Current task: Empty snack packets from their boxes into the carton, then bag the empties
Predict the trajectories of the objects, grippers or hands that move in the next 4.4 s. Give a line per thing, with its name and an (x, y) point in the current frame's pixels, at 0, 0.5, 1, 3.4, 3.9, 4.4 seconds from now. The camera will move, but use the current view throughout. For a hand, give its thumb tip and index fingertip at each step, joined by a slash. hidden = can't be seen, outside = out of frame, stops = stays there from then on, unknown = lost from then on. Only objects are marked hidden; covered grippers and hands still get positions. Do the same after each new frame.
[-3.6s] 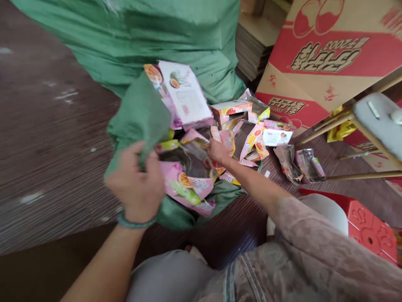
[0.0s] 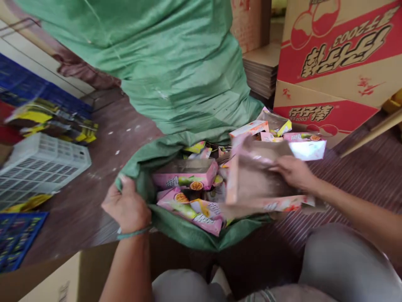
small green woven sack: (151, 180) (155, 184) (169, 180) (170, 163) (161, 183) (179, 163)
torn orange snack box: (261, 176) (195, 172) (206, 179) stops
yellow-edged open snack box: (275, 122) (275, 122) (275, 122) (273, 124) (211, 148) (208, 152)
left hand: (129, 176)/(132, 185) (167, 173)/(174, 170) (194, 168)/(195, 162) (196, 157)/(184, 158) (144, 152)/(122, 151) (209, 159)/(198, 148)
right hand: (272, 169)/(278, 174) (187, 164)/(190, 164) (205, 152)/(205, 149) (284, 126)/(287, 123) (225, 144)/(221, 138) (269, 145)/(265, 128)

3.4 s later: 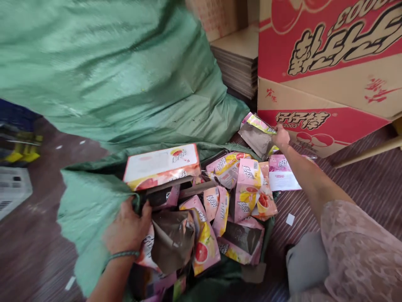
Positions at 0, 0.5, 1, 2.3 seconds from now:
small green woven sack: (100, 218) (67, 274) (106, 228) hidden
yellow-edged open snack box: (258, 134) (161, 194) (164, 191) (144, 182)
white and pink snack box: (286, 173) (286, 173) (286, 173) (172, 209)
left hand: (146, 200)/(132, 200) outside (166, 202)/(149, 185) unknown
right hand: (271, 135)/(274, 130) (189, 177)/(183, 168) (253, 165)/(248, 141) (163, 215)/(173, 177)

